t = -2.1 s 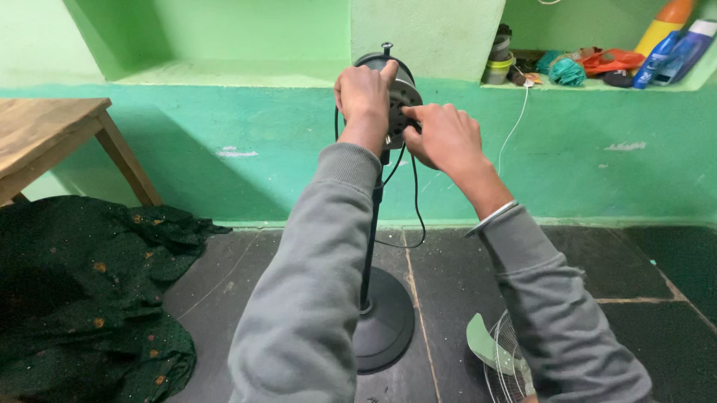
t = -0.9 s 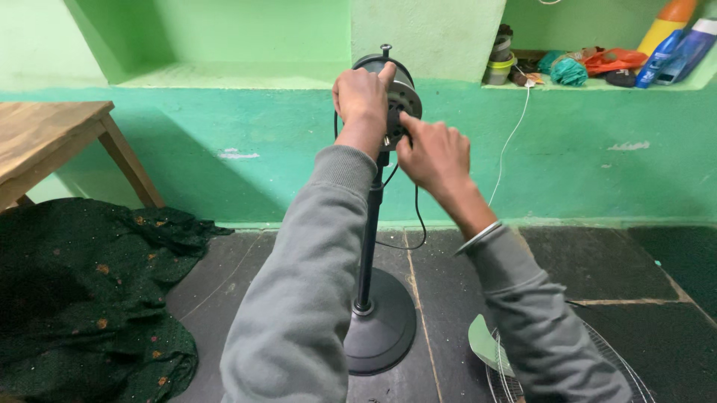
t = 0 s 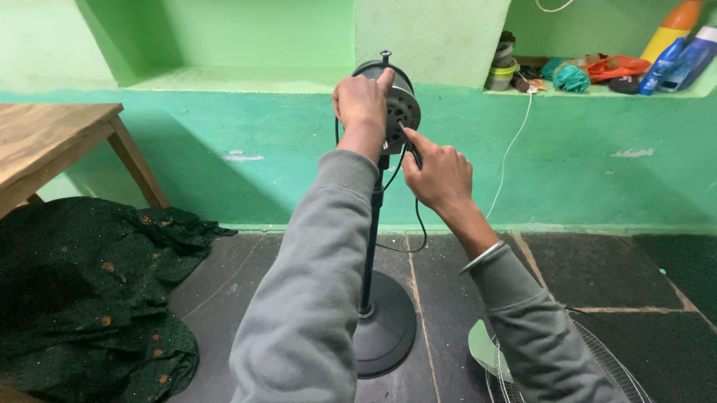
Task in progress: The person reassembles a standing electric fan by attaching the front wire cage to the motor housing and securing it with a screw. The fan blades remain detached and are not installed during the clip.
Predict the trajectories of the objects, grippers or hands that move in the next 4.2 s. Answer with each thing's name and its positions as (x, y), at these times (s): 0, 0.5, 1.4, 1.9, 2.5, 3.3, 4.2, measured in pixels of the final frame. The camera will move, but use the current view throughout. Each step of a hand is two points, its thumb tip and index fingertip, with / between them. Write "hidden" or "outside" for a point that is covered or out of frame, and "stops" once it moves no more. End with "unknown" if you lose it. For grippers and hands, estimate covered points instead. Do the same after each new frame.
black-handled screwdriver: (412, 150) (411, 141) (407, 146) (408, 150) (405, 163) stops
right hand: (408, 156)/(406, 126) (406, 143)/(405, 118) (404, 150)/(402, 124) (405, 151)/(402, 125) (404, 166)/(403, 141) (402, 160)/(402, 133) (403, 161)/(403, 134)

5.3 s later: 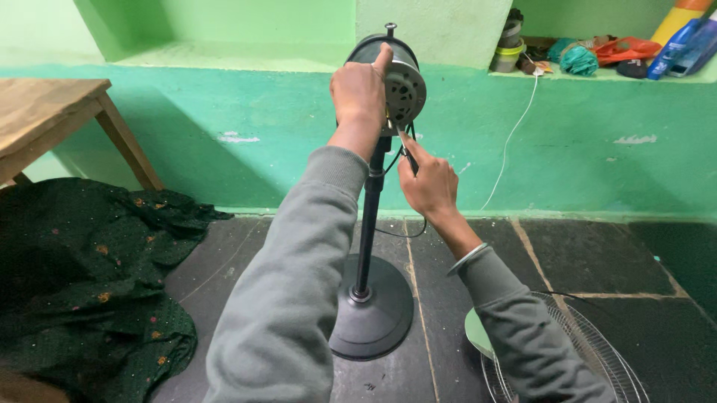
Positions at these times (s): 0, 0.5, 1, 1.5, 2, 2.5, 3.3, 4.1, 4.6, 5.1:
black-handled screwdriver: (409, 156) (410, 153) (410, 146) (407, 142) (403, 154) (405, 147) (404, 144) (404, 151) (409, 142) (403, 142)
left hand: (365, 98)/(382, 43) (370, 99)/(383, 45) (369, 96)/(383, 41) (369, 100)/(383, 43) (368, 97)/(382, 42) (369, 100)/(381, 42) (370, 108)/(381, 42) (373, 107)/(382, 42) (366, 94)/(362, 56) (345, 80)/(341, 69)
right hand: (404, 160)/(402, 130) (405, 150)/(402, 130) (407, 147)/(406, 123) (402, 142)/(403, 120) (400, 154)/(402, 119) (403, 149)/(402, 126) (403, 147)/(402, 129) (402, 152)/(403, 122) (407, 147)/(404, 127) (401, 145)/(400, 113)

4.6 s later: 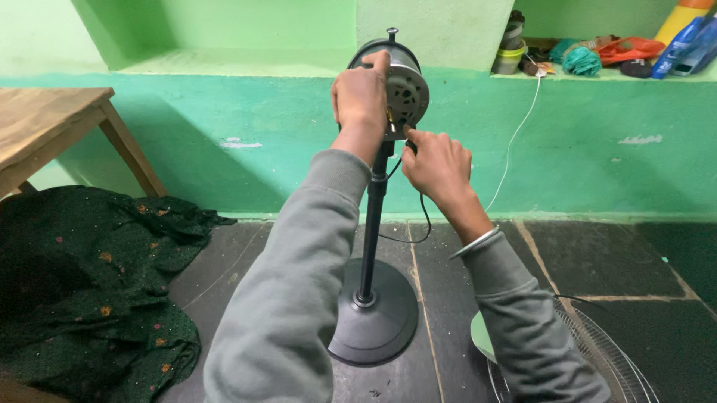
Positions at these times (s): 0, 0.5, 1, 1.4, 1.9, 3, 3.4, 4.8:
black-handled screwdriver: (411, 146) (405, 146) (407, 144) (410, 147) (409, 156) (410, 161) (409, 158) (407, 146)
left hand: (367, 98)/(363, 60) (346, 85)/(342, 74) (349, 83)/(340, 61) (355, 91)/(351, 56) (358, 90)/(356, 60) (357, 81)/(355, 62) (344, 89)/(343, 76) (367, 104)/(406, 60)

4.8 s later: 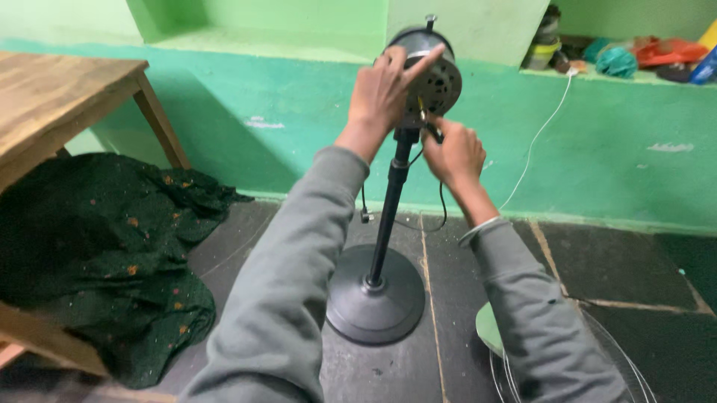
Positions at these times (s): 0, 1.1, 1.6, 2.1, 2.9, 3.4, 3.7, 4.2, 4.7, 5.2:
black-handled screwdriver: (432, 131) (437, 125) (433, 122) (426, 121) (415, 137) (393, 142) (402, 137) (400, 135) (404, 137) (405, 131)
left hand: (396, 87)/(439, 45) (406, 66)/(421, 28) (404, 66)/(417, 31) (407, 65)/(421, 34) (398, 139)/(380, 143) (402, 142)/(408, 155) (408, 142)/(403, 150) (409, 140)/(399, 113) (408, 144)/(402, 113) (404, 138)/(403, 120)
right hand: (424, 130)/(426, 110) (427, 119)/(438, 120) (428, 116)/(438, 122) (425, 120)/(428, 119) (412, 147)/(419, 136) (421, 153)/(421, 136) (456, 82)/(472, 56) (406, 77)/(404, 45) (400, 74)/(408, 50) (411, 59)/(417, 53)

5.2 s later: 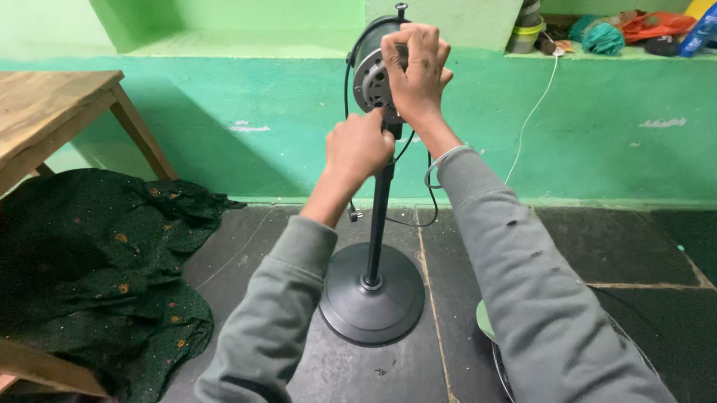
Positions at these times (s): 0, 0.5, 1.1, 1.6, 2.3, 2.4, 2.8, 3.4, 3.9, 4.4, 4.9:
black-handled screwdriver: (383, 125) (388, 132) (387, 130) (386, 128) (385, 121) (385, 120) (386, 127) (380, 130) (386, 129) (379, 141) (376, 126)
right hand: (383, 48)/(389, 41) (383, 36)/(383, 36) (382, 41)/(385, 36) (369, 65)/(382, 35) (379, 66)/(387, 28) (376, 68)/(383, 26) (385, 93)/(380, 29) (387, 93)/(383, 27) stops

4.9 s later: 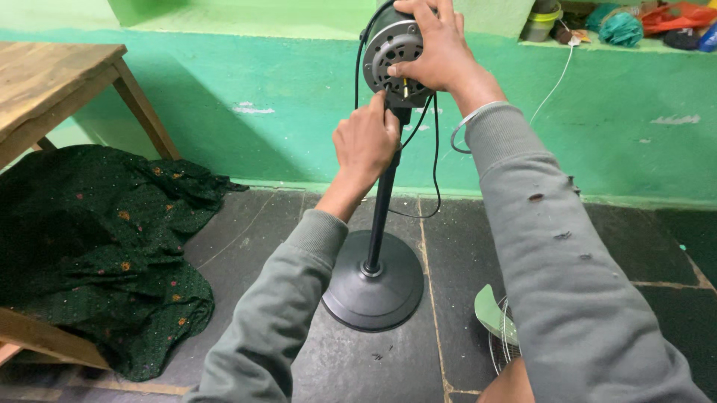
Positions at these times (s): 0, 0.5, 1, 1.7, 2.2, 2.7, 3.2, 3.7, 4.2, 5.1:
black-handled screwdriver: (385, 109) (381, 108) (381, 105) (383, 107) (382, 109) (379, 112) (382, 108) (386, 101) (384, 97) (380, 90)
left hand: (389, 113)/(383, 90) (389, 111)/(382, 90) (389, 111)/(380, 91) (387, 116)/(381, 87) (386, 118)/(381, 88) (385, 120)/(380, 90) (385, 122)/(378, 90) (380, 118)/(381, 77) (380, 116)/(378, 78) (384, 99)/(379, 75)

